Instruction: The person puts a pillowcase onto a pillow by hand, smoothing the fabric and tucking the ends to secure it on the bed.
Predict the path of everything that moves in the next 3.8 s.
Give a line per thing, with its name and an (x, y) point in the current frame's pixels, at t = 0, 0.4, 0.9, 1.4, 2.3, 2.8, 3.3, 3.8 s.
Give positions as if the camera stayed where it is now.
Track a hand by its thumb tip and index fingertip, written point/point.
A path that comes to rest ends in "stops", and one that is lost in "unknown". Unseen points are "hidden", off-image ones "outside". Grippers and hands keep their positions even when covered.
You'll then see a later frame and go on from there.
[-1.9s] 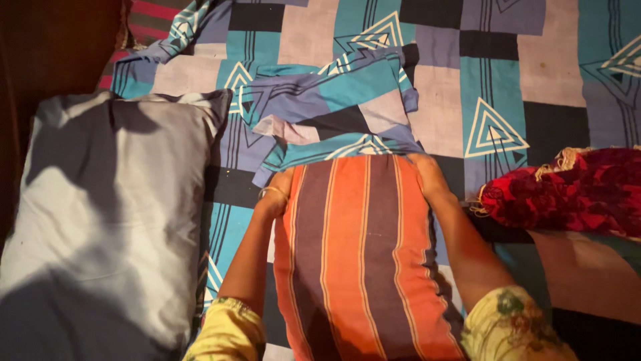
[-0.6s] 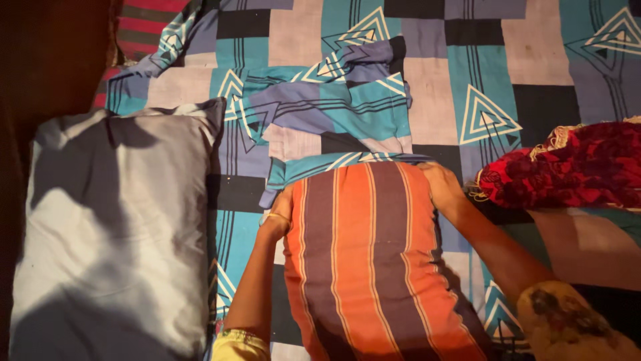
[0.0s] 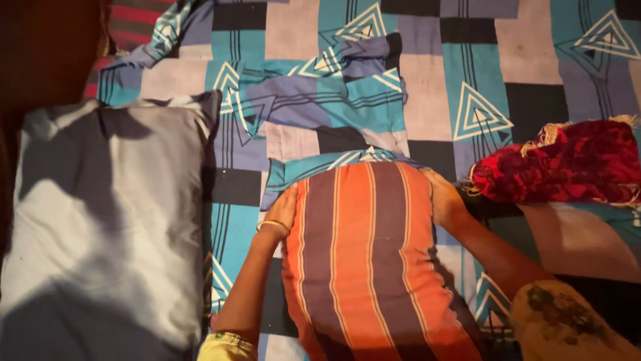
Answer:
orange and purple striped pillow: (366, 261) (366, 261) (359, 263) (362, 263) (384, 260) outside (327, 332) (318, 322)
blue geometric patterned pillowcase: (329, 112) (328, 114) (327, 114) (332, 125) (362, 119) (294, 209) (157, 244) (119, 269)
left hand: (293, 188)/(292, 197) (292, 181)/(291, 196) (329, 164)/(323, 162) (315, 200)/(306, 193) (315, 175)/(318, 172) (201, 284)/(162, 254) (75, 321)/(64, 313) (172, 344)/(169, 330)
right hand: (419, 200)/(413, 179) (415, 206)/(419, 181) (347, 175)/(345, 152) (428, 173)/(428, 158) (431, 157)/(426, 159) (239, 318)/(255, 293) outside outside

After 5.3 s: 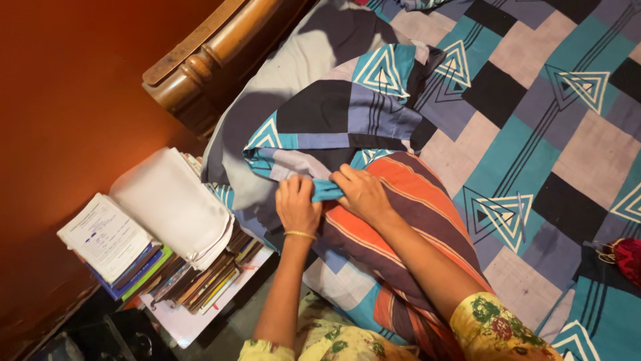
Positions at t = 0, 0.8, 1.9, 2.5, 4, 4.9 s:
orange and purple striped pillow: (416, 231) (415, 230) (432, 273) (488, 282) (481, 261) (492, 258)
blue geometric patterned pillowcase: (335, 120) (328, 120) (425, 126) (538, 184) (564, 167) (571, 157)
left hand: (315, 194)/(310, 186) (298, 232)/(286, 214) (448, 191)/(453, 176) (528, 186)/(523, 151) (482, 177)/(488, 158) (470, 172)/(473, 176)
right hand: (335, 193)/(334, 182) (323, 235)/(318, 212) (505, 155)/(518, 156) (600, 195)/(613, 193) (583, 289)/(588, 287) (446, 199)/(486, 182)

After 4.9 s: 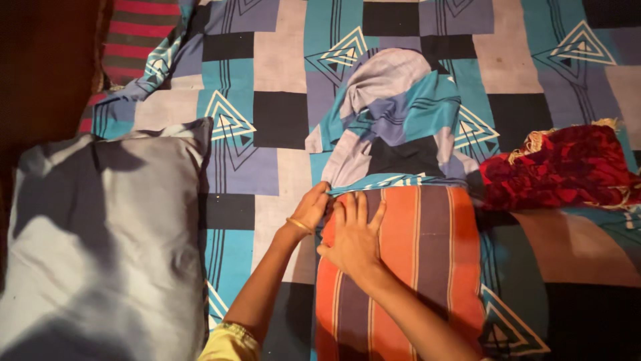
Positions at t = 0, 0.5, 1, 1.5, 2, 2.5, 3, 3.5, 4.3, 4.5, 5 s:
orange and purple striped pillow: (399, 271) (400, 267) (398, 257) (404, 261) (410, 259) (400, 261) (400, 264) (407, 280) (392, 284) (391, 283) (397, 288)
blue geometric patterned pillowcase: (389, 125) (389, 125) (388, 121) (394, 125) (391, 127) (386, 122) (380, 131) (397, 156) (384, 151) (384, 150) (393, 152)
left hand: (325, 196)/(331, 196) (322, 207)/(319, 196) (322, 199)/(321, 197) (332, 203)/(323, 188) (327, 245)/(323, 241) (357, 195)/(345, 169) (371, 197)/(373, 193) (357, 224)/(362, 212) (407, 218)/(410, 208) (415, 227)/(424, 219) (458, 237)/(440, 205)
right hand: (322, 248)/(341, 202) (323, 224)/(354, 183) (332, 201)/(356, 163) (359, 193)/(377, 187) (357, 190)/(375, 187) (357, 186)/(359, 176) (382, 182)/(376, 159) (473, 232)/(492, 210) (454, 206)/(453, 195) (464, 212)/(471, 201) (464, 215)/(458, 213)

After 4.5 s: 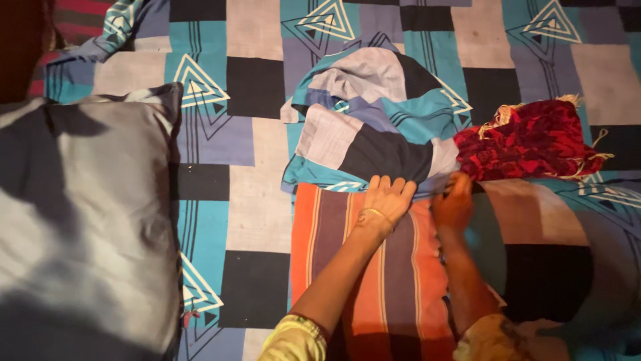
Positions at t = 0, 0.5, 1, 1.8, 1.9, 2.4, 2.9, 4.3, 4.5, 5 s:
orange and purple striped pillow: (371, 256) (377, 259) (368, 261) (352, 276) (356, 276) (368, 273) (376, 283) (378, 298) (374, 298) (381, 297)
blue geometric patterned pillowcase: (371, 125) (379, 127) (370, 130) (357, 145) (357, 142) (365, 145) (374, 152) (353, 176) (352, 176) (365, 183)
left hand: (396, 202)/(406, 193) (438, 208)/(423, 177) (403, 196)/(407, 183) (273, 182)/(267, 175) (277, 202)/(278, 189) (293, 230)/(293, 216) (301, 222)/(302, 211) (324, 274)/(306, 241) (335, 253)/(338, 238) (325, 302)/(335, 291)
right hand: (443, 190)/(451, 178) (443, 194)/(437, 191) (425, 207)/(440, 203) (403, 225)/(399, 223) (412, 227)/(409, 222) (428, 220)/(436, 210) (436, 240)/(431, 212) (331, 258)/(337, 259) (353, 249)/(357, 240) (449, 243)/(455, 233)

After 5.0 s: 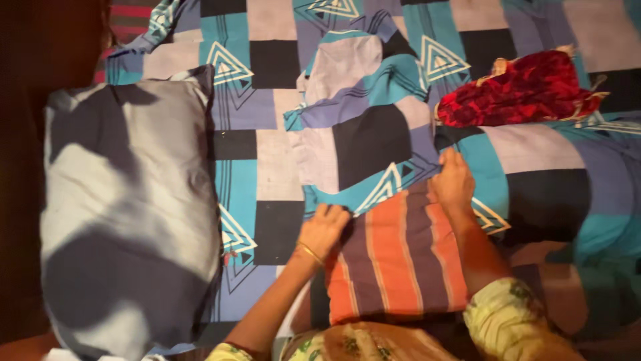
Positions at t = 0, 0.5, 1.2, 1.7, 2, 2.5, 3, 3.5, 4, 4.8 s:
orange and purple striped pillow: (386, 221) (382, 222) (384, 220) (380, 215) (383, 211) (382, 214) (384, 226) (395, 222) (319, 219) (305, 203)
blue geometric patterned pillowcase: (363, 122) (369, 122) (368, 115) (368, 113) (369, 109) (372, 113) (369, 122) (399, 113) (292, 117) (288, 99)
left hand: (337, 224)/(344, 215) (412, 186)/(417, 159) (438, 165)/(436, 163) (421, 215)/(425, 207) (388, 175)/(385, 155) (387, 168)/(381, 165) (373, 208)/(374, 202) (350, 204)/(349, 193) (224, 234)/(212, 227) (269, 155)/(268, 151)
right hand: (444, 172)/(447, 161) (422, 175)/(425, 170) (393, 197)/(402, 196) (416, 174)/(420, 166) (418, 177)/(422, 168) (404, 168)/(401, 159) (439, 189)/(439, 179) (403, 178)/(406, 177) (187, 255)/(195, 233) (292, 164)/(301, 140)

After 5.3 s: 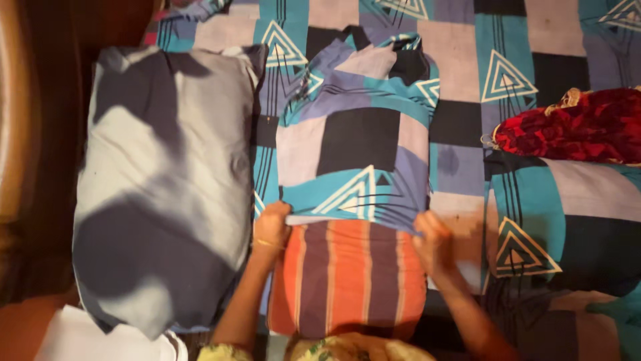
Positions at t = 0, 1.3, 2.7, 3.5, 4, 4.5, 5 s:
orange and purple striped pillow: (351, 229) (358, 252) (350, 206) (351, 225) (349, 214) (349, 209) (363, 217)
blue geometric patterned pillowcase: (356, 130) (368, 156) (355, 118) (354, 126) (351, 120) (351, 115) (407, 113)
left hand: (287, 217)/(289, 210) (337, 247)/(350, 224) (326, 223)/(330, 211) (333, 206)/(335, 204) (289, 178)/(285, 173) (294, 173)/(298, 169) (437, 278)/(430, 260)
right hand: (418, 236)/(418, 228) (385, 283)/(385, 265) (358, 161)/(365, 154) (380, 206)/(374, 191) (428, 210)/(428, 202) (415, 198)/(412, 203) (409, 239)/(403, 234)

